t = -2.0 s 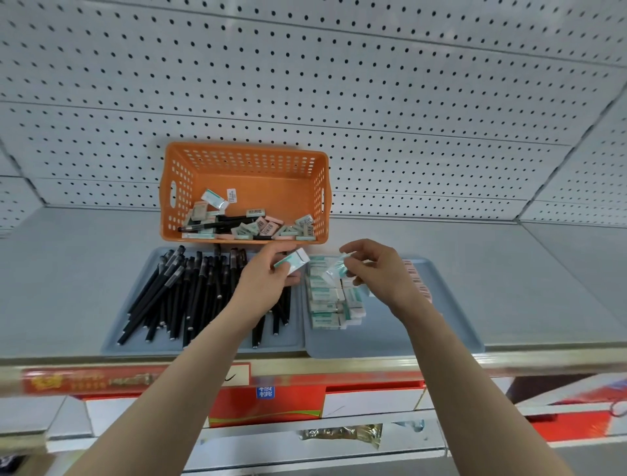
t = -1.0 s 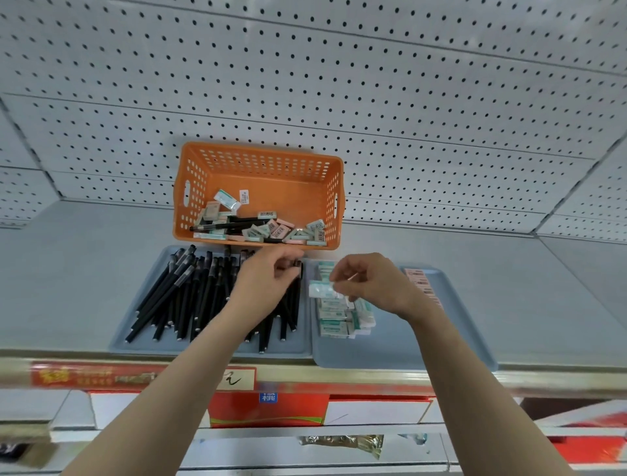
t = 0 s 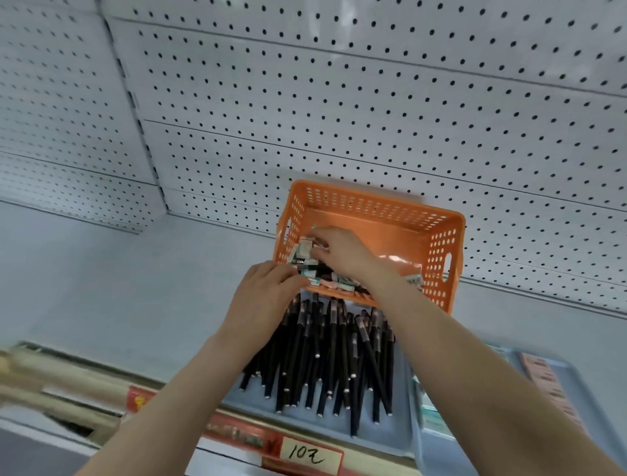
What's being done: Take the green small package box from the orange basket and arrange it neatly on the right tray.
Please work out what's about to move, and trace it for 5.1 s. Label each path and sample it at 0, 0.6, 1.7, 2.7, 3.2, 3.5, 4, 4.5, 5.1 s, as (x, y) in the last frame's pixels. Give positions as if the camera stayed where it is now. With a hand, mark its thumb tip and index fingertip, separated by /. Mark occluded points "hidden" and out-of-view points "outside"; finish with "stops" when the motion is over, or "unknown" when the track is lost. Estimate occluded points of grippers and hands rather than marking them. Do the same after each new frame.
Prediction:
green and white box: (325, 243) (324, 244) (359, 230) (422, 346) (421, 336) (419, 339) (424, 350) (446, 358) hidden
green and white box: hidden (372, 258) (407, 284) (473, 370) hidden hidden hidden hidden hidden
green and white box: hidden hidden (358, 246) (428, 366) (478, 354) (479, 377) (471, 389) hidden hidden
left hand: (291, 302)/(303, 285) (315, 261)/(325, 248) (359, 232)/(358, 223) (430, 346)/(425, 339) (428, 335)/(429, 321) (421, 337)/(426, 322) (421, 356)/(426, 337) (423, 347)/(431, 334) (296, 284)/(299, 269)
right hand: (314, 250)/(305, 234) (368, 260)/(368, 256) (423, 273)/(417, 271) (473, 366)/(472, 359) (491, 344)/(485, 343) (496, 382)/(487, 381) (479, 389)/(482, 386) (470, 353)/(469, 343) (367, 281)/(362, 276)

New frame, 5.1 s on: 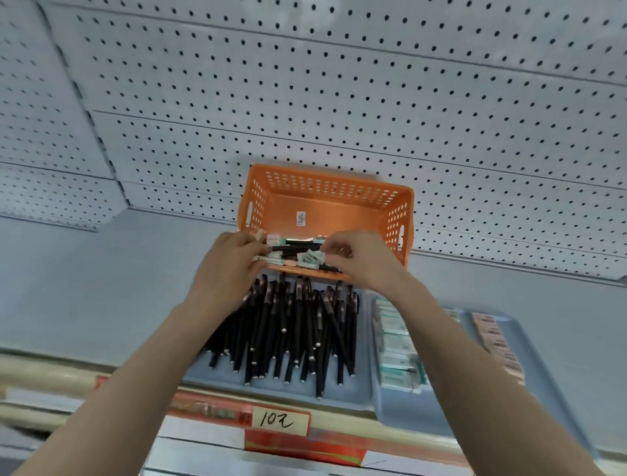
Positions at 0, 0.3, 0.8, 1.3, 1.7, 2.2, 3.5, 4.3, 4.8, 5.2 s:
bunch of small green and pink boxes: hidden hidden hidden hidden (306, 241) (319, 239) (323, 246) (329, 225) (364, 213) (440, 262)
small pink box: hidden hidden hidden hidden hidden hidden hidden (346, 209) (435, 238) (502, 300)
left hand: (260, 265)/(263, 250) (259, 274)/(258, 264) (260, 270)/(260, 262) (276, 279)/(273, 265) (295, 272)/(279, 264) (310, 247)/(306, 231) (327, 254)/(324, 241) (347, 240)/(346, 222) (381, 214)/(362, 204) (455, 268)/(454, 260)
right hand: (326, 256)/(322, 252) (269, 260)/(272, 255) (274, 261)/(275, 255) (281, 240)/(278, 224) (309, 235)/(306, 226) (328, 236)/(327, 230) (330, 260)/(333, 244) (356, 214)/(350, 213) (445, 241)/(437, 239) (518, 303)/(513, 297)

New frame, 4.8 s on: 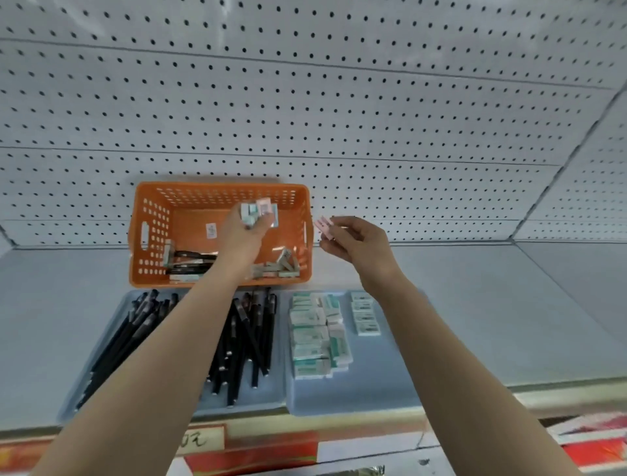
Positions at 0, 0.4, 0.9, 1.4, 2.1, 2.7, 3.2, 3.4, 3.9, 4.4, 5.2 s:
bunch of small green and pink boxes: (259, 213) (324, 248) (356, 296) (369, 297) (363, 291) (333, 280) (348, 294) stops
small pink box: (324, 227) (393, 273) (416, 306) (414, 293) (398, 299) hidden hidden hidden hidden hidden hidden
small pink box: hidden hidden hidden hidden (387, 290) (398, 280) (406, 309) (407, 305) (400, 300) (400, 304) (398, 298)
left hand: (273, 212)/(257, 204) (338, 251)/(336, 244) (372, 299)/(369, 287) (383, 300)/(380, 287) (378, 292)/(373, 285) (349, 279)/(342, 270) (364, 299)/(358, 288) (371, 305)/(358, 285) stops
right hand: (332, 228)/(328, 227) (405, 273)/(401, 268) (430, 307)/(424, 300) (407, 300)/(408, 292) (399, 296)/(395, 289) (409, 286)/(402, 276) (420, 313)/(412, 310) (422, 311)/(415, 302) (402, 301)/(397, 291) (401, 314)/(399, 298) (402, 296)/(395, 287)

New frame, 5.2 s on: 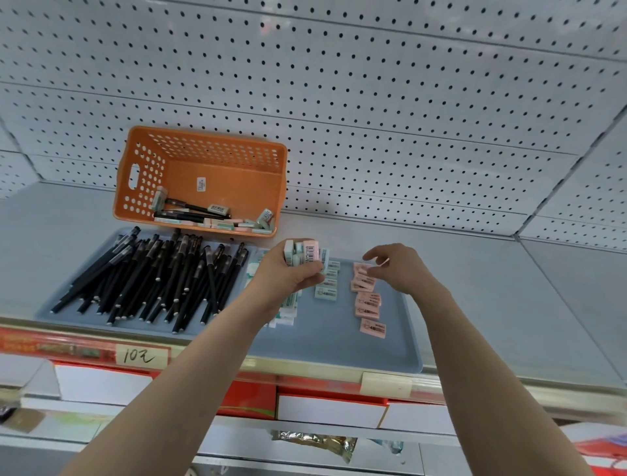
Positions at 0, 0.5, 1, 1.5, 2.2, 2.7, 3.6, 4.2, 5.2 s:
bunch of small green and pink boxes: (305, 254) (308, 253) (275, 242) (271, 245) (277, 249) (293, 249) (296, 251) (303, 253) (305, 250)
small green box: hidden (330, 264) (339, 256) (327, 298) (324, 305) stops
small pink box: hidden (316, 250) (286, 243) (289, 245) (312, 248) (360, 262) (376, 262) (373, 272) (379, 281)
left hand: (321, 267)/(315, 249) (322, 263)/(320, 249) (287, 251)/(284, 232) (288, 249)/(284, 238) (300, 258)/(298, 246) (312, 255)/(310, 243) (311, 260)/(310, 248) (318, 259)/(317, 245) (317, 260)/(317, 247)
right hand: (369, 270)/(365, 261) (333, 256)/(329, 251) (350, 256)/(343, 243) (337, 298)/(338, 293) (319, 242)/(320, 240) (361, 267)/(352, 250) (383, 266)/(377, 255) (381, 280)/(376, 267) (391, 275)/(382, 270)

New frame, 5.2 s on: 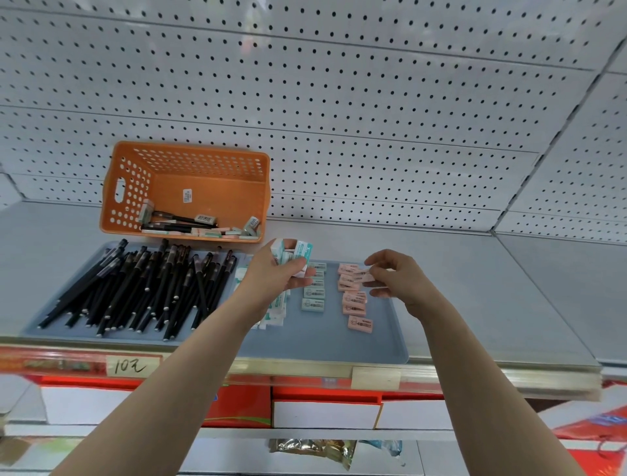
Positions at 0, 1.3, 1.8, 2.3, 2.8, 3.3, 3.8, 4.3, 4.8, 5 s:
bunch of small green and pink boxes: (291, 251) (288, 255) (255, 233) (226, 235) (225, 239) (219, 245) (217, 253) hidden hidden hidden
green and white box: (302, 254) (311, 256) (313, 250) (287, 249) (283, 249) (290, 247) (275, 271) (273, 275) stops
small green box: hidden hidden hidden hidden (239, 246) (232, 250) (229, 258) (244, 259) (277, 251) (293, 257)
green and white box: hidden hidden hidden hidden (222, 237) (216, 242) (214, 250) (226, 250) (234, 254) (248, 258)
left hand: (303, 260)/(303, 249) (306, 263)/(300, 251) (257, 240)/(263, 230) (224, 239)/(230, 228) (230, 246)/(228, 228) (224, 251)/(224, 235) (218, 260)/(221, 245) (233, 259)/(234, 242) (223, 258)/(233, 248) (233, 256)/(239, 249)
right hand: (375, 272)/(366, 268) (335, 242)/(326, 244) (327, 249)/(321, 240) (302, 251)/(303, 246) (298, 257)/(297, 238) (301, 246)/(300, 239) (288, 265)/(281, 261) (268, 244)/(264, 244) (282, 248)/(277, 243) (291, 244)/(284, 242)

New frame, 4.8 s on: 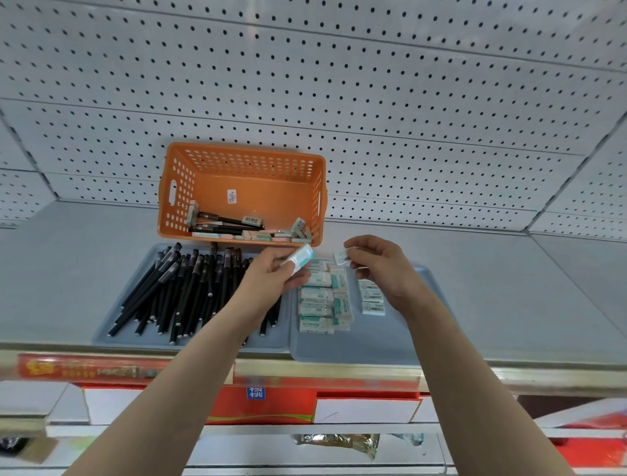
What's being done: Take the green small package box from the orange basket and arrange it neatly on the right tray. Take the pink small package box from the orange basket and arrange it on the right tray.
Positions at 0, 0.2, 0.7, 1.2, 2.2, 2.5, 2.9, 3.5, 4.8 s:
small green box: (343, 256) (360, 263) (366, 290) (363, 310) (387, 277) (391, 274) (366, 279) hidden hidden
green and white box: (298, 259) (315, 264) (339, 277) (336, 303) (344, 300) (344, 300) (344, 300) (344, 300) hidden
left hand: (291, 264)/(297, 253) (303, 262)/(308, 255) (325, 273)/(328, 264) (312, 296)/(313, 271) (327, 285)/(330, 273) (334, 281)/(336, 271) (320, 281)/(333, 273) (242, 234)/(247, 222) (227, 219)/(234, 216)
right hand: (349, 253)/(343, 248) (359, 249)/(351, 248) (349, 275)/(347, 272) (345, 318)/(349, 307) (391, 284)/(384, 267) (396, 273)/(396, 260) (378, 280)/(370, 278) (289, 212)/(281, 203) (274, 210)/(266, 208)

